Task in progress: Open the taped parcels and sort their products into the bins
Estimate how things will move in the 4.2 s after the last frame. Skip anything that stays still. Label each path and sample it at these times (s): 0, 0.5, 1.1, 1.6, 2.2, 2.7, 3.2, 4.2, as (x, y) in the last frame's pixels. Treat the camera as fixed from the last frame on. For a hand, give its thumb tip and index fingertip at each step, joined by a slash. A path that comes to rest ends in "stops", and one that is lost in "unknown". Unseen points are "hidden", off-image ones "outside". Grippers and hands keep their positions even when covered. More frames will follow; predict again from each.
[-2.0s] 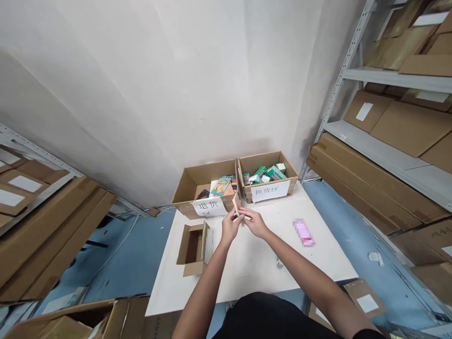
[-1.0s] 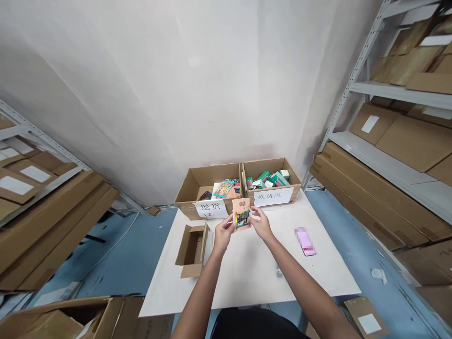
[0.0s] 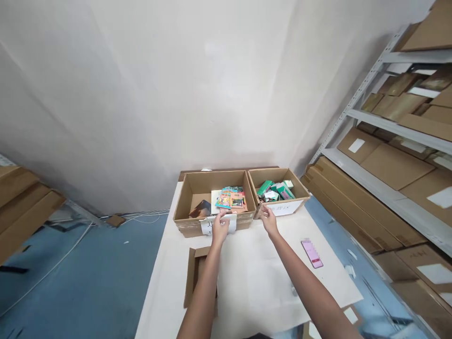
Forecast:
small open cardboard box: (199, 276) (199, 276) (199, 276) (206, 271) (215, 272) (250, 266) (391, 338) hidden
empty clear bubble wrap bag: (258, 292) (258, 292) (253, 281) (252, 273) (218, 268) (248, 264) (371, 327) hidden
left hand: (231, 218)/(227, 212) (267, 312)/(266, 295) (263, 311)/(261, 294) (227, 300)/(227, 288) (207, 313)/(209, 306) (241, 304)/(244, 301) outside outside/(344, 332)
right hand: (260, 214)/(262, 206) (288, 289)/(285, 278) (267, 296)/(263, 284) (257, 281)/(260, 280) (209, 297)/(205, 289) (259, 306)/(257, 294) outside outside/(386, 331)

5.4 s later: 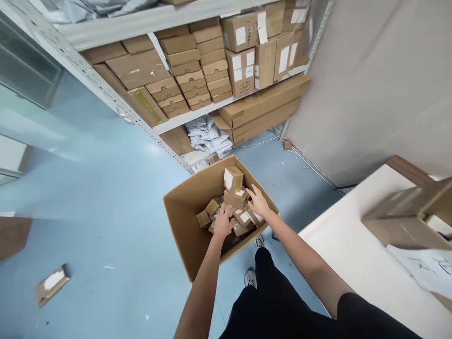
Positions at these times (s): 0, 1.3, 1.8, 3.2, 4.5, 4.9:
small taped cardboard parcel: (234, 179) (221, 176) (254, 172) (416, 311) outside outside
left hand: (231, 218)/(230, 205) (223, 190)/(223, 184) (249, 188)/(253, 179) (389, 298)/(386, 271) (414, 308)/(434, 293) (403, 325)/(412, 302)
right hand: (250, 202)/(246, 189) (232, 186)/(227, 179) (263, 191)/(261, 176) (402, 310)/(419, 302) outside outside

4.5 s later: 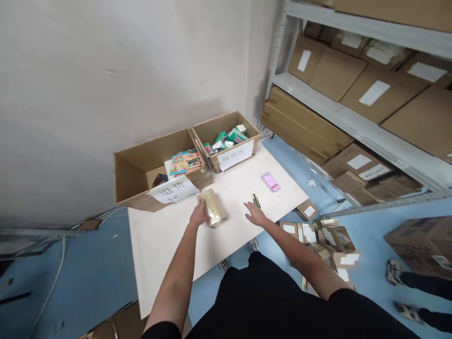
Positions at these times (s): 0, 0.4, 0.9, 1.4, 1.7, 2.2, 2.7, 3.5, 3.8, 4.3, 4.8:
small taped cardboard parcel: (213, 208) (221, 215) (222, 215) (221, 215) (221, 215) (223, 214) (219, 217) (221, 218) (220, 218) (223, 216) (229, 212)
black and yellow utility knife: (256, 202) (257, 204) (242, 201) (221, 208) (224, 210) (241, 228) (240, 209) (245, 213) (246, 214) (239, 216) (238, 192)
left hand: (211, 217)/(205, 198) (220, 226)/(212, 211) (222, 227)/(215, 211) (226, 226)/(218, 211) (226, 227)/(218, 210) (227, 225)/(219, 210) (227, 227)/(219, 217) (234, 222)/(222, 213) (233, 222)/(222, 213) (214, 219)/(209, 211) (223, 227)/(228, 212)
right hand: (247, 216)/(244, 203) (264, 212)/(259, 203) (243, 207)/(242, 196) (220, 214)/(216, 203) (224, 225)/(220, 207) (245, 240)/(237, 228) (232, 218)/(239, 204) (241, 208)/(244, 212) (241, 212)/(245, 215) (232, 218)/(238, 216) (232, 197)/(238, 194)

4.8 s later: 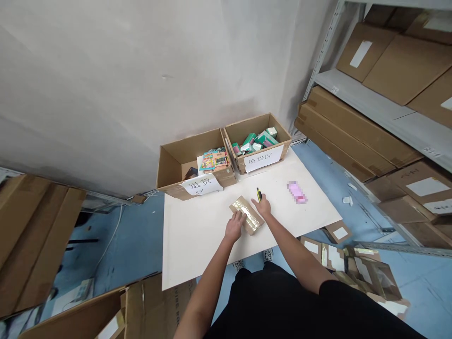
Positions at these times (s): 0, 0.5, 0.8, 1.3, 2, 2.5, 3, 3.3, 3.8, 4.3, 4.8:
small taped cardboard parcel: (247, 215) (242, 220) (240, 219) (241, 218) (243, 220) (246, 219) (222, 222) (206, 231) (221, 226) stops
black and yellow utility knife: (259, 196) (261, 205) (267, 221) (266, 218) (261, 210) (262, 215) (235, 225) (220, 233) (220, 213) (218, 214) (222, 220)
left hand: (239, 228)/(246, 215) (249, 228)/(243, 215) (250, 225)/(243, 215) (250, 225)/(242, 215) (239, 221)/(232, 215) (235, 237)/(237, 223) (217, 241)/(217, 229) (199, 237)/(197, 223) (224, 237)/(217, 216) (223, 236)/(216, 215) (223, 233)/(214, 215)
right hand: (252, 200)/(258, 199) (256, 207)/(261, 207) (263, 215)/(265, 221) (260, 216)/(264, 221) (251, 214)/(259, 212) (260, 208)/(258, 211) (232, 218)/(233, 221) (214, 226)/(219, 229) (220, 216)/(222, 210) (219, 221)/(216, 209) (223, 235)/(220, 217)

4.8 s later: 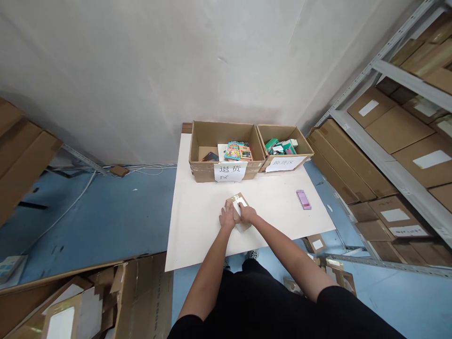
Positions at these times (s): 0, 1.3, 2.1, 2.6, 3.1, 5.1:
small taped cardboard parcel: (239, 211) (264, 207) (265, 206) (269, 208) (264, 208) (255, 212)
black and yellow utility knife: (241, 207) (280, 208) (288, 221) (272, 190) (281, 210) (283, 206)
left hand: (241, 220)/(233, 202) (266, 215)/(256, 209) (267, 212)/(260, 201) (263, 218)/(261, 215) (264, 220)/(267, 206) (255, 214)/(243, 207)
right hand: (241, 222)/(239, 205) (278, 204)/(279, 203) (286, 214)/(287, 218) (272, 193)/(275, 192) (278, 211)/(282, 212) (259, 209)/(263, 203)

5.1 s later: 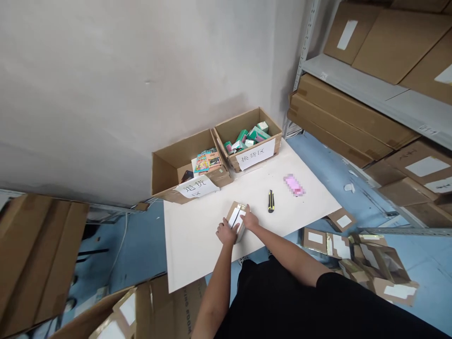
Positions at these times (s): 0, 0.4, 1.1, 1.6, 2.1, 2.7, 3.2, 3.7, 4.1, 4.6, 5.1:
small taped cardboard parcel: (237, 219) (236, 221) (241, 223) (242, 226) (228, 224) (212, 229) (213, 229) (205, 231) (189, 236) stops
bubble-wrapped pastel product: hidden hidden (236, 227) (236, 227) (223, 229) (211, 231) (211, 236) (198, 232) (223, 215) (229, 204) (234, 202)
left hand: (235, 222)/(223, 218) (226, 221)/(227, 226) (226, 230)/(227, 219) (239, 247)/(238, 242) (225, 245)/(227, 247) (211, 251)/(213, 250) (211, 251)/(214, 247) (201, 252)/(203, 252) (185, 256)/(188, 246) (217, 231)/(219, 221) (241, 225)/(244, 215)
right hand: (240, 215)/(246, 205) (242, 213)/(244, 204) (249, 221)/(251, 214) (253, 222)/(258, 213) (231, 221)/(226, 209) (213, 239)/(212, 226) (219, 245)/(210, 226) (206, 225)/(203, 221) (233, 215)/(230, 200) (240, 220)/(238, 210) (242, 217)/(241, 211)

